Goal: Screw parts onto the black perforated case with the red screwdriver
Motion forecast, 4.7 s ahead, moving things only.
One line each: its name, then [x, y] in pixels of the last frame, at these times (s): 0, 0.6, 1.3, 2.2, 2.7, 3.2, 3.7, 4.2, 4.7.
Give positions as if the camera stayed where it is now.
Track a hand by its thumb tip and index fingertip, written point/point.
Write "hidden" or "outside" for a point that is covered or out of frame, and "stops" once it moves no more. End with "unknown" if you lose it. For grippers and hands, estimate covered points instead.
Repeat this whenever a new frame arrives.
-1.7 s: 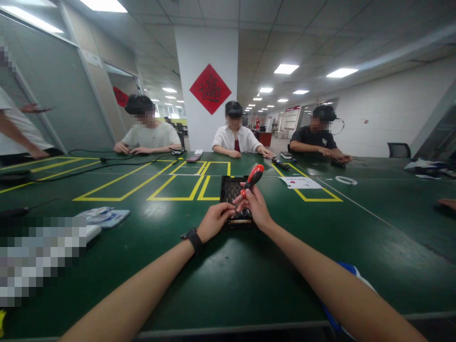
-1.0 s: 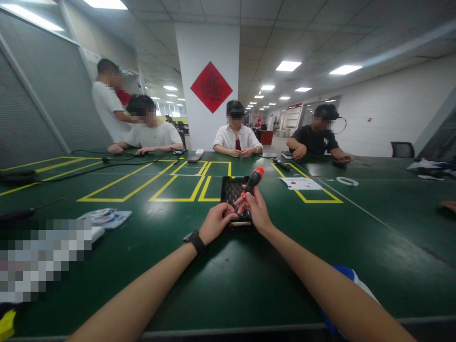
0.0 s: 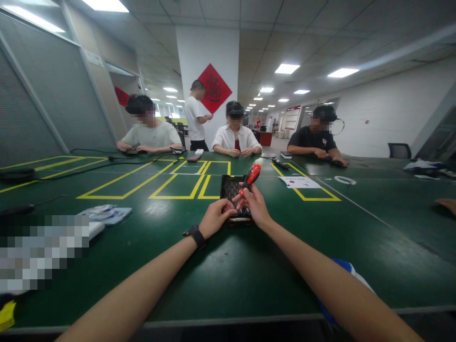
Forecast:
red and black screwdriver: [248, 184] [249, 183] [251, 184] [252, 185] [253, 186] [252, 185] [253, 186] [264, 186] [260, 187]
right hand: [247, 190]/[241, 184] [248, 189]/[244, 184] [250, 187]/[245, 182] [250, 188]/[245, 183] [250, 189]/[245, 182] [249, 189]/[245, 183] [248, 189]/[244, 184] [259, 184]/[259, 186] [256, 186]/[255, 187]

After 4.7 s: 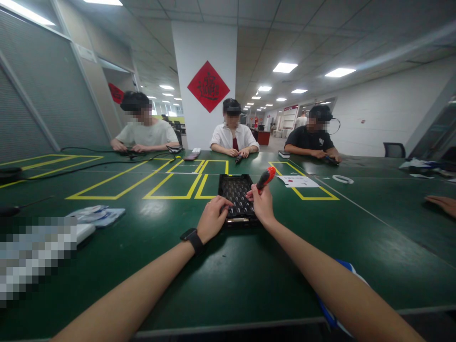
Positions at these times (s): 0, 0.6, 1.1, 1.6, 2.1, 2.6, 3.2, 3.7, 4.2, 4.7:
red and black screwdriver: [259, 186] [260, 186] [268, 185] [267, 184] [268, 184] [268, 184] [269, 185] [270, 185] [271, 186] [266, 184]
left hand: [227, 208]/[233, 207] [232, 204]/[235, 205] [235, 206]/[241, 208] [237, 203]/[243, 212] [236, 204]/[242, 215] [246, 205]/[246, 207] [242, 211]/[248, 207] [242, 212]/[247, 207] [243, 209]/[248, 207] [248, 209]/[248, 210]
right hand: [255, 186]/[254, 187] [255, 185]/[255, 185] [264, 184]/[261, 187] [263, 184]/[260, 186] [264, 184]/[261, 187] [265, 185]/[262, 187] [264, 186]/[261, 187] [265, 186]/[261, 187] [267, 185]/[262, 186] [263, 185]/[258, 183]

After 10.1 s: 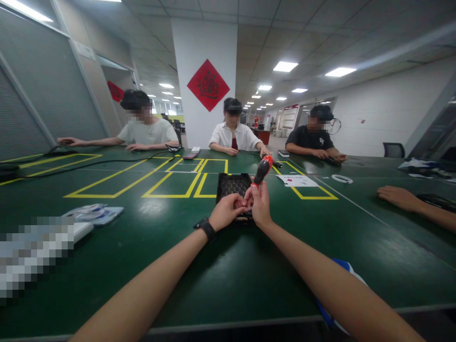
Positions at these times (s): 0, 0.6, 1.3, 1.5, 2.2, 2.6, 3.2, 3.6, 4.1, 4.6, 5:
red and black screwdriver: [258, 180] [259, 178] [256, 181] [252, 183] [251, 184] [246, 186] [248, 187] [252, 184] [259, 184] [264, 184] [264, 185]
left hand: [247, 210]/[244, 207] [246, 207]/[245, 206] [224, 186]/[228, 189] [228, 192]/[232, 194] [227, 195]/[231, 197] [228, 196]/[232, 198] [228, 197]/[232, 199] [228, 199]/[230, 199] [231, 204]/[231, 203] [231, 203]/[233, 202] [230, 203]/[234, 201]
right hand: [255, 187]/[253, 180] [255, 185]/[253, 177] [252, 184]/[250, 182] [247, 186]/[244, 185] [246, 187]/[244, 186] [243, 190]/[241, 188] [243, 190]/[241, 187] [247, 187]/[245, 185] [255, 185]/[252, 183] [262, 184]/[258, 183] [263, 184]/[257, 183]

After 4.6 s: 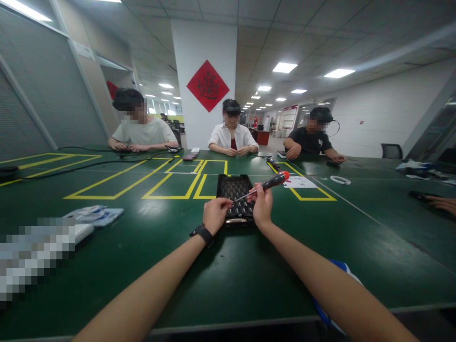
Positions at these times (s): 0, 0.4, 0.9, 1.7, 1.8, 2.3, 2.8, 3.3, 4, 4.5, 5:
red and black screwdriver: [264, 186] [263, 187] [265, 187] [270, 186] [273, 186] [267, 186] [265, 186] [266, 182] [261, 180] [260, 181] [257, 181]
left hand: [230, 205]/[233, 203] [230, 205]/[234, 203] [234, 206]/[232, 205] [238, 208]/[235, 204] [238, 204]/[236, 204] [240, 207]/[244, 213] [243, 209]/[245, 217] [253, 210]/[248, 208] [249, 207]/[251, 209] [249, 207]/[249, 211] [249, 210]/[248, 212]

